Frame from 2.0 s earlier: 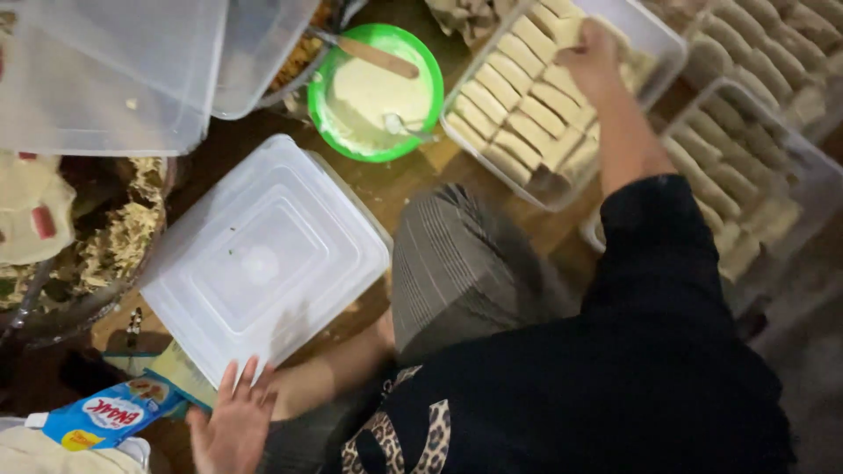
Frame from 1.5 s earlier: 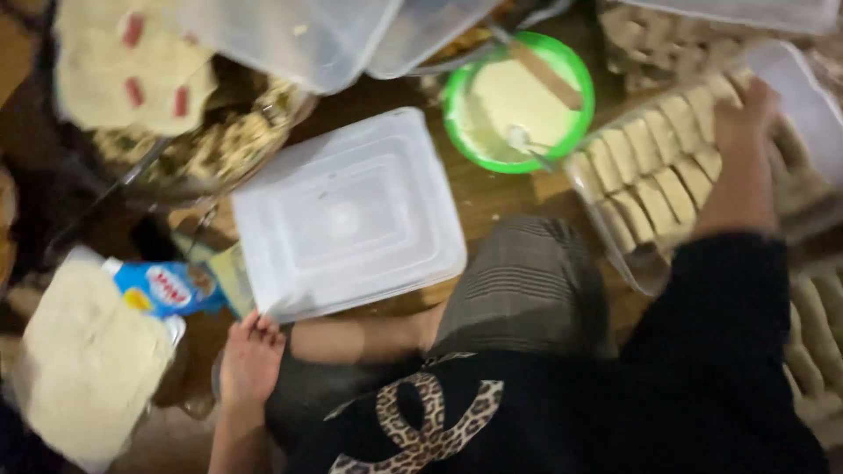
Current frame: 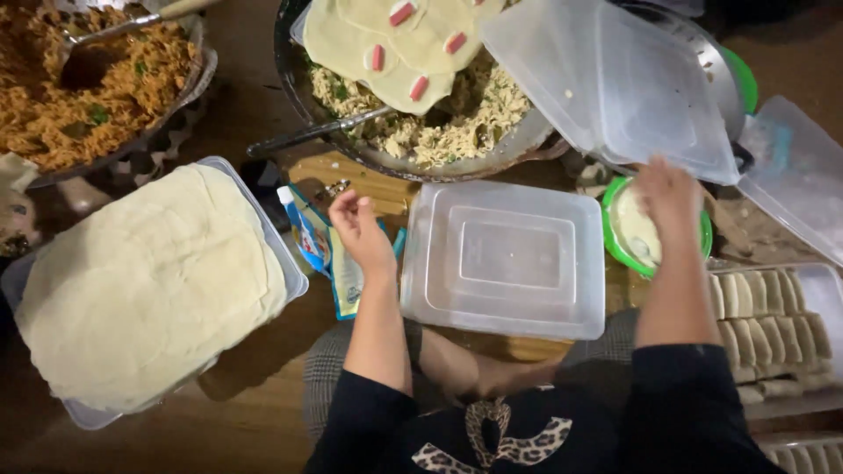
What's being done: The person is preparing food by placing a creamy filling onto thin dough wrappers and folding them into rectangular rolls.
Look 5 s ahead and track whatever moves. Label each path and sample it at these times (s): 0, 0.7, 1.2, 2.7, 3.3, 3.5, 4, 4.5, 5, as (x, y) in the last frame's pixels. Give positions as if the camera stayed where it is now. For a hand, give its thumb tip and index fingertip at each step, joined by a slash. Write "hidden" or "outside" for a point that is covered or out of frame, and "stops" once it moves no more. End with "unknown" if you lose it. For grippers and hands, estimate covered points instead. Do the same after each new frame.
plastic lid tray covered with dough wrappers: (393, 39) (383, 31) (377, 122) (501, 264) (509, 262) (521, 262) (516, 261) (508, 260) (516, 263)
small metal spoon: (645, 254) (645, 254) (645, 254) (652, 259) (644, 262) (634, 261) (571, 250) (669, 233) (650, 268)
left hand: (361, 200)/(354, 196) (368, 191)/(362, 184) (336, 243)/(371, 166) (404, 238)/(412, 272) (419, 231)/(431, 252) (447, 228)/(441, 245) (410, 237)/(426, 250) (393, 238)/(405, 247) (411, 241)/(426, 251)
right hand: (654, 156)/(637, 190) outside/(434, 13) (497, 139)/(484, 127) (671, 283)/(675, 273) (670, 271)/(653, 266) (655, 269)/(649, 266) (613, 281)/(604, 266) (698, 258)/(689, 245) (683, 275)/(665, 274)

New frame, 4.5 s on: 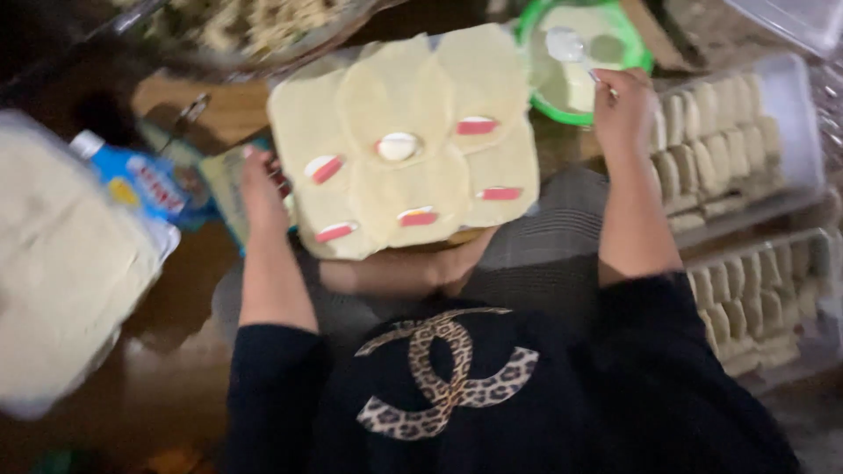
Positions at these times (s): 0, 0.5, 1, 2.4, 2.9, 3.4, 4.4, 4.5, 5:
small metal spoon: (580, 59) (575, 107) (563, 95) (568, 103) (546, 172) (598, 110) (438, 205) (460, 176) (597, 114)
left hand: (250, 152)/(271, 159) (260, 153)/(288, 159) (256, 157)/(281, 165) (259, 158)/(283, 167) (253, 162)/(276, 168) (254, 165)/(278, 172) (245, 167)/(272, 171) (247, 166)/(273, 172) (248, 170)/(273, 178)
right hand: (604, 85)/(595, 71) (600, 110)/(583, 113) (590, 112)/(583, 107) (598, 120)/(588, 115) (583, 194)/(572, 188) (630, 121)/(615, 113) (481, 227)/(466, 212) (508, 200)/(492, 193) (634, 133)/(619, 123)

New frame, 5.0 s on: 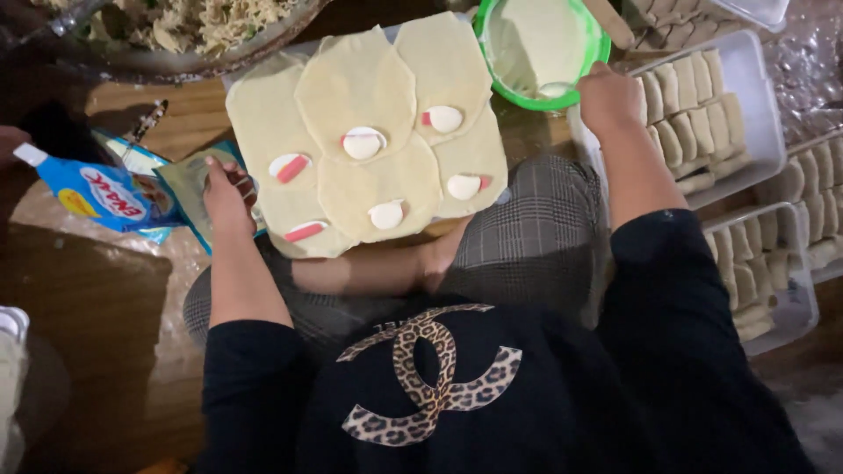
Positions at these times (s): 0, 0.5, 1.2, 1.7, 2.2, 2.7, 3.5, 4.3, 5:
small metal spoon: (564, 88) (539, 86) (301, 137) (509, 38) (558, 86) (499, 90) (487, 72) (533, 84) (476, 100)
right hand: (601, 105)/(586, 96) (565, 87)/(560, 93) (357, 147)/(339, 139) (547, 60)/(538, 54) (598, 98)/(586, 96) (534, 104)/(530, 97) (532, 93)/(517, 84) (566, 93)/(556, 93) (512, 123)/(504, 114)

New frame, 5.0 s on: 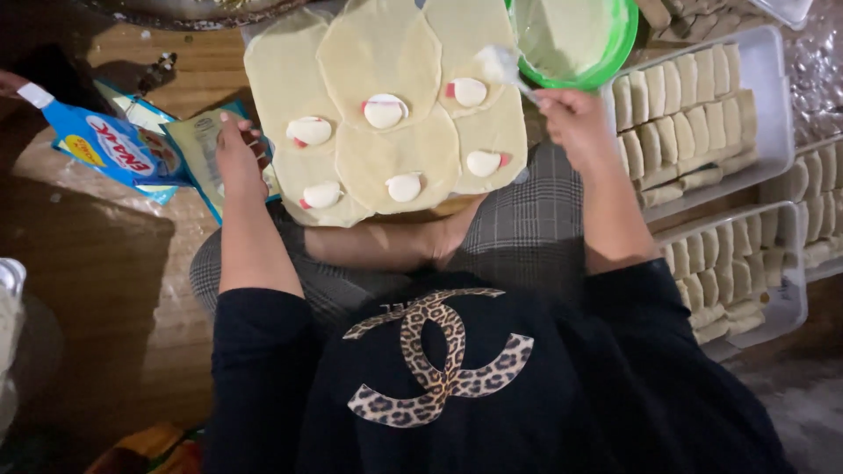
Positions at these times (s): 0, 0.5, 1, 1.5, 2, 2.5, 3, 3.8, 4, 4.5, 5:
small metal spoon: (511, 75) (509, 78) (528, 129) (562, 98) (561, 46) (564, 58) stops
thin dough wrapper with filling: (381, 66) (381, 66) (381, 66) (381, 66) (381, 66) (382, 69) (377, 59) (374, 52) (372, 52) (384, 56) (393, 50)
left hand: (221, 115)/(248, 124) (221, 115)/(248, 126) (221, 114)/(246, 125) (210, 119)/(222, 130) (341, 125)/(339, 121) (349, 119)/(346, 120) (325, 89)/(326, 92) (329, 72)/(323, 66) (327, 102)/(316, 96) (350, 92)/(350, 93) (400, 120)/(386, 85)
right hand: (546, 102)/(538, 92) (543, 107)/(535, 97) (562, 165)/(555, 154) (592, 145)/(590, 140) (570, 54)/(572, 40) (409, 111)/(417, 111) (408, 75)/(407, 72) (371, 87)/(364, 78) (356, 96)/(351, 95) (431, 92)/(430, 89) (420, 82)/(420, 86)

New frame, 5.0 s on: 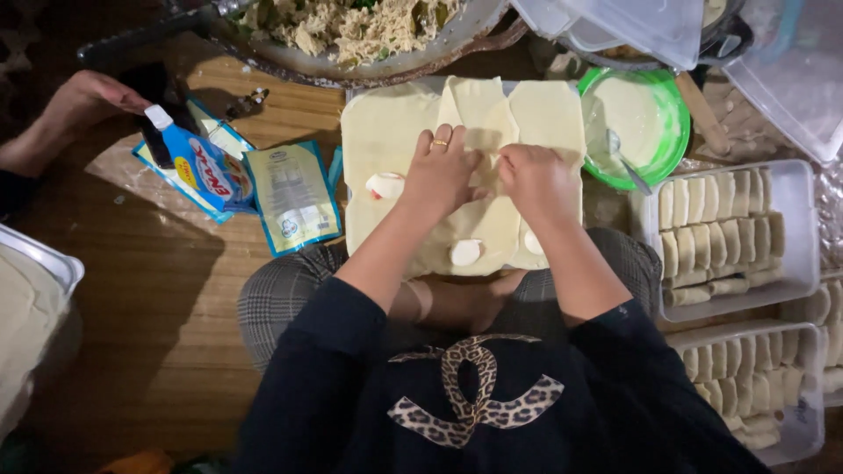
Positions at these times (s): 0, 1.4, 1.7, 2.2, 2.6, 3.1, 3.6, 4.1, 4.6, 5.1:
thin dough wrapper with filling: (477, 125) (468, 117) (466, 117) (468, 101) (475, 102) (478, 93) (481, 67) (485, 126) (483, 118) (514, 187)
left hand: (486, 194)/(476, 160) (450, 126)/(443, 126) (445, 137)/(446, 119) (455, 104)/(458, 96) (464, 120)/(461, 98) (458, 98)/(460, 87) (445, 91)/(462, 75) (497, 127)/(501, 106) (482, 114)/(479, 98) (495, 174)/(507, 170)
right hand: (507, 162)/(506, 166) (483, 144)/(487, 131) (484, 150)/(480, 130) (489, 113)/(480, 105) (497, 117)/(493, 99) (515, 93)/(499, 78) (505, 74)/(503, 58) (499, 116)/(489, 105) (498, 153)/(506, 120) (516, 304)/(541, 223)

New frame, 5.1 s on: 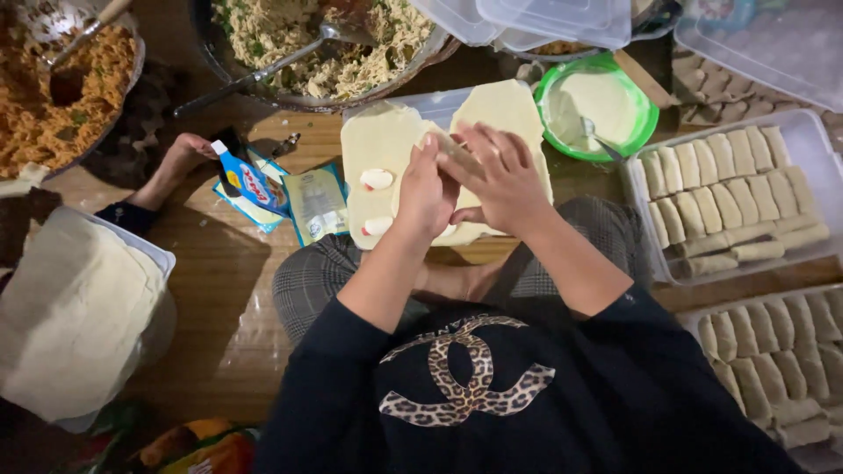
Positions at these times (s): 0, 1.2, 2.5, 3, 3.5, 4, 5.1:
thin dough wrapper with filling: (454, 155) (652, 212) hidden hidden hidden hidden hidden
thin dough wrapper with filling: (454, 217) (454, 217) (454, 217) (446, 235) (440, 209) (436, 211) (451, 200)
left hand: (426, 141)/(438, 139) (598, 231)/(613, 260) (379, 243)/(393, 241) (430, 291)/(428, 275) (423, 244)/(418, 244) (412, 247)/(410, 233) (476, 268)/(463, 234)
right hand: (441, 226)/(437, 154) (674, 211)/(640, 187) (679, 347)/(689, 353) (471, 283)/(472, 271) (471, 230)/(469, 224) (441, 245)/(431, 235) (480, 208)/(486, 206)

